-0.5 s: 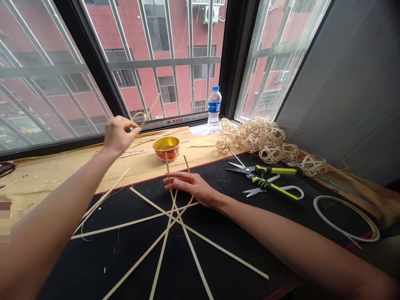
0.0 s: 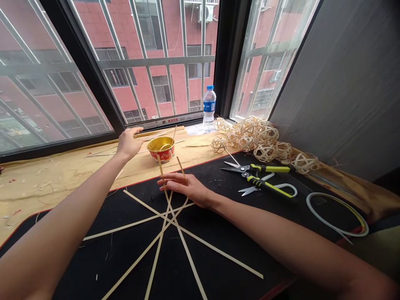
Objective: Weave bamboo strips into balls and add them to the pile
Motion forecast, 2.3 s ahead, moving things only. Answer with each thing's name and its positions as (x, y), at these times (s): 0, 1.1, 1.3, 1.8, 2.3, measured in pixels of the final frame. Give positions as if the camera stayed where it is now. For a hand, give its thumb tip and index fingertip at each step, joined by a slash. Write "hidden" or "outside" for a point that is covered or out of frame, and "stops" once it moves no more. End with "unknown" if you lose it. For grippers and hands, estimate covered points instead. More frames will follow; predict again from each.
coiled bamboo strip: (165, 147) (157, 148) (157, 147) stops
left hand: (145, 138)/(145, 129) (150, 124)/(147, 123) (150, 129)/(147, 130) (158, 135)/(155, 134) (163, 132)/(159, 129)

